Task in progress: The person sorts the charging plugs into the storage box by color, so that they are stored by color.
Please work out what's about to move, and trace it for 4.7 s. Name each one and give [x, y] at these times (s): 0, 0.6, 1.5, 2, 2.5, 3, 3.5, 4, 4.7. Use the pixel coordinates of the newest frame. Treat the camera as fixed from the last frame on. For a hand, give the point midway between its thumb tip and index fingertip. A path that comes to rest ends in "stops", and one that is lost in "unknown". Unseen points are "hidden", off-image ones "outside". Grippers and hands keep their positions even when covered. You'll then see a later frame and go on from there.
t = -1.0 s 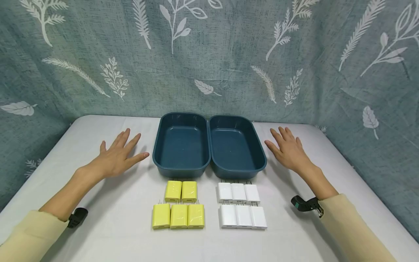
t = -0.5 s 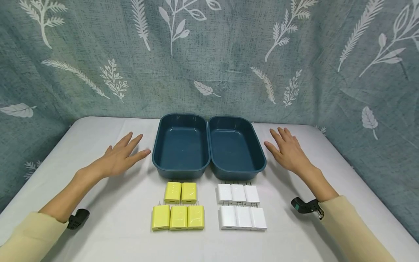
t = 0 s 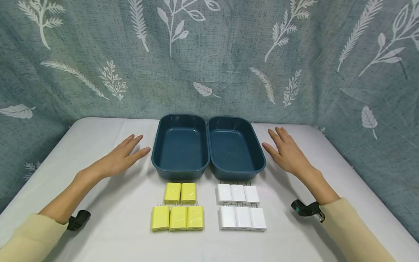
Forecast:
right hand: [270, 137] [266, 138] [257, 141] [248, 144] [239, 150] [228, 160] [217, 176] [210, 192] [202, 215]

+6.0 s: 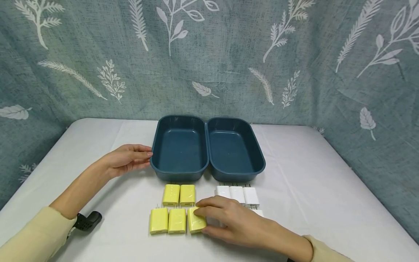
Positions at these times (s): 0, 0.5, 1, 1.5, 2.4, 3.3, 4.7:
yellow charging plug: [196, 221] [198, 204] [199, 177] [196, 159] [191, 155] [194, 164] [194, 164]
right hand: [205, 219] [208, 206] [208, 180] [204, 162] [198, 156] [198, 156] [196, 176]

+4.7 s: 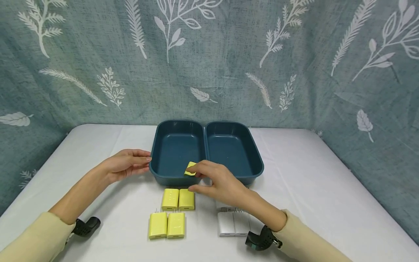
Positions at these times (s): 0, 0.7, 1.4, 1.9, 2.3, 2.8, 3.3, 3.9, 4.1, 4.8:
yellow charging plug: [187, 199] [187, 199] [187, 199] [187, 199] [187, 199] [189, 198] [190, 195] [189, 173] [186, 169] [179, 161]
right hand: [194, 180] [193, 198] [194, 199] [194, 199] [195, 199] [197, 198] [198, 196] [198, 176] [195, 170] [188, 162]

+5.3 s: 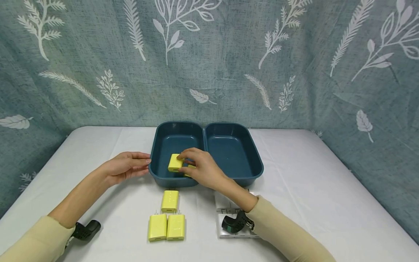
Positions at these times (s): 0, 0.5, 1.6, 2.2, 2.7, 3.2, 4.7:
right hand: [184, 164] [183, 164] [182, 173] [181, 194] [183, 213] [183, 227] [187, 224]

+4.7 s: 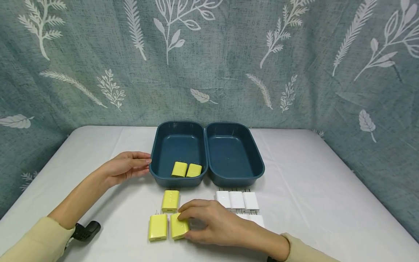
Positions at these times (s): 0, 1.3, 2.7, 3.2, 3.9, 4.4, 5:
yellow charging plug: [179, 226] [179, 184] [167, 161] [166, 172] stops
right hand: [188, 224] [188, 183] [174, 158] [169, 159] [170, 164] [172, 174] [174, 187]

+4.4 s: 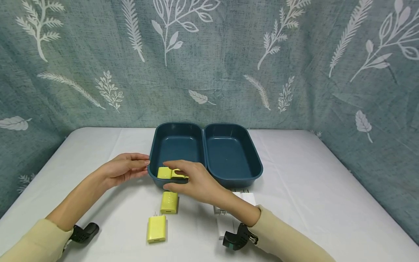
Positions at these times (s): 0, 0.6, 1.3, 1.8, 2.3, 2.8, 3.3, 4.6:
yellow charging plug: [169, 202] [169, 202] [169, 202] [169, 203] [169, 203] [170, 203] [173, 204] [188, 170]
right hand: [170, 174] [173, 188] [175, 201] [175, 200] [176, 200] [177, 200] [180, 201] [195, 170]

